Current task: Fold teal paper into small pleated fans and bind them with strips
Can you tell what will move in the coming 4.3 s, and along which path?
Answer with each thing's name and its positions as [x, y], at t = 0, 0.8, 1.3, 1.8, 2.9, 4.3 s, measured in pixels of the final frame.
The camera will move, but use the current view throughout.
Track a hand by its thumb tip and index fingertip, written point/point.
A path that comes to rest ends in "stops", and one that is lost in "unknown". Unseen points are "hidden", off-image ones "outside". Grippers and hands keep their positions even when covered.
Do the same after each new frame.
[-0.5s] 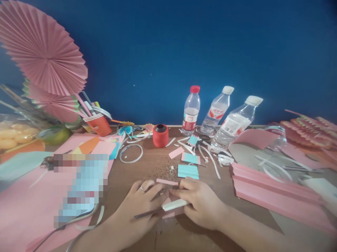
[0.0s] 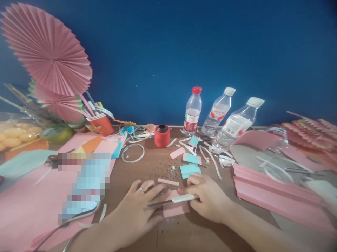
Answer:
white-handled knife: [175, 200] [194, 185] [189, 195] [189, 195] [191, 191] [196, 193]
small pink paper sheet: [174, 205] [170, 206] [162, 201] [161, 201] [166, 203] [166, 203]
left hand: [163, 214]/[173, 195] [160, 203]/[167, 196] [143, 200]/[169, 193] [147, 200]/[169, 191] [157, 201]/[171, 194] [165, 214]/[178, 199]
right hand: [193, 196]/[183, 196] [209, 190]/[201, 182] [210, 196]/[196, 193] [209, 196]/[195, 192] [213, 189]/[198, 188] [214, 191]/[203, 190]

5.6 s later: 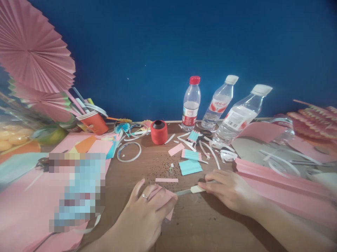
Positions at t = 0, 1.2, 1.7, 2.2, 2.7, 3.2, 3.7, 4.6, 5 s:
white-handled knife: [193, 190] [195, 193] [193, 191] [196, 195] [195, 192] [191, 190] [188, 188] [184, 184] [183, 176]
left hand: [163, 214]/[174, 207] [157, 235]/[181, 204] [159, 238]/[182, 205] [158, 240]/[182, 209] [157, 250]/[182, 209] outside/[185, 212] outside/[186, 212] outside/[184, 209] [163, 251]/[185, 209]
right hand: [212, 186]/[201, 186] [214, 190]/[203, 190] [211, 188]/[200, 188] [215, 192]/[204, 192] [213, 189]/[202, 190] [208, 187]/[199, 187] [205, 185]/[196, 186] [200, 183]/[191, 182] [201, 179]/[191, 176]

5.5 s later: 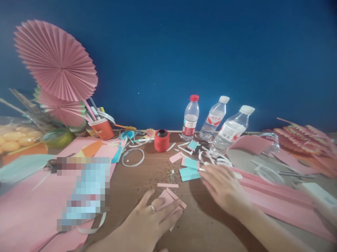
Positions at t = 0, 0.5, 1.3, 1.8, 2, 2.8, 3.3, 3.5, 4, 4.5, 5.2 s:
white-handled knife: [203, 168] [223, 171] stops
small pink paper sheet: [167, 204] [156, 201] [149, 184] stops
narrow pink paper strip: [176, 198] [180, 202] [182, 208] stops
thin white tape roll: [133, 157] [133, 157] [133, 158] [144, 152] [146, 148] [164, 159] [160, 161] [164, 166] [154, 164] [159, 169] [158, 170]
left hand: outside/[185, 211] [164, 246]/[170, 214] [123, 167]/[131, 168] [143, 164]/[143, 167] [155, 164]/[155, 167] [166, 165]/[166, 174] [164, 173]/[165, 191] [160, 166]/[162, 184] [155, 172]/[152, 189] [154, 178]/[156, 192] [154, 180]/[152, 199]
right hand: [207, 181]/[200, 173] [195, 223]/[187, 213] [198, 215]/[189, 215] [195, 187]/[185, 185] [177, 167]/[163, 152] [177, 159]/[172, 154] [177, 160]/[176, 160] [185, 158]/[187, 145] [167, 173]/[159, 167] [169, 176]/[167, 181] [168, 176]/[166, 183]

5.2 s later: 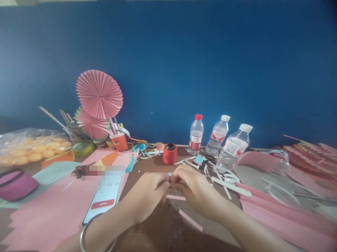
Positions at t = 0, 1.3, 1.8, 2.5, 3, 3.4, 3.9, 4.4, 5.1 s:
narrow pink paper strip: [176, 197] hidden hidden [176, 170] stops
thin white tape roll: [170, 176] [162, 171] [162, 171] [162, 171] hidden hidden hidden hidden hidden
short white tape piece: hidden [193, 142] [194, 146] [187, 147] [186, 146] [187, 151] [176, 167] stops
left hand: [165, 185]/[164, 201] [183, 196]/[185, 201] [183, 192]/[184, 197] unknown
right hand: [178, 183]/[176, 188] [198, 161]/[196, 138] [197, 159]/[197, 137] [182, 168]/[195, 138] [182, 170]/[191, 141] [187, 163]/[191, 145] [177, 169]/[176, 172] [179, 167]/[180, 170] [179, 169]/[182, 172]

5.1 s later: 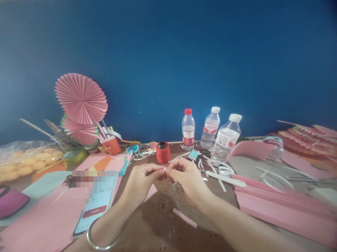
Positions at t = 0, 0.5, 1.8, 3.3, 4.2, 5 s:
left hand: [166, 170]/[170, 169] [165, 172]/[168, 174] [163, 170]/[164, 167] [164, 168]/[161, 160] [162, 168]/[160, 157] [156, 177]/[160, 173]
right hand: [166, 169]/[169, 172] [167, 170]/[169, 173] [164, 174]/[165, 171] [167, 170]/[174, 171] [166, 170]/[175, 168] [167, 173]/[178, 175]

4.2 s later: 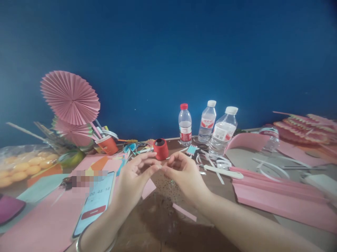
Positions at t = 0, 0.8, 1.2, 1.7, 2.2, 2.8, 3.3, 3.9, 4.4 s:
narrow pink paper strip: hidden [156, 167] [156, 168] [156, 168] [154, 167] [153, 166] [162, 163] [159, 167] [160, 167]
left hand: [159, 165]/[156, 155] [152, 175]/[157, 171] [150, 176]/[156, 170] [149, 172]/[154, 169] [147, 170]/[151, 168] [145, 168]/[149, 166] [159, 167]/[161, 163] [159, 165]/[160, 165] [157, 167]/[159, 168]
right hand: [162, 167]/[172, 165] [163, 170]/[175, 172] [162, 170]/[173, 172] [162, 172]/[174, 173] [162, 172]/[174, 173] [163, 172]/[174, 172] [165, 165]/[176, 164] [161, 169]/[169, 170] [163, 168]/[170, 168]

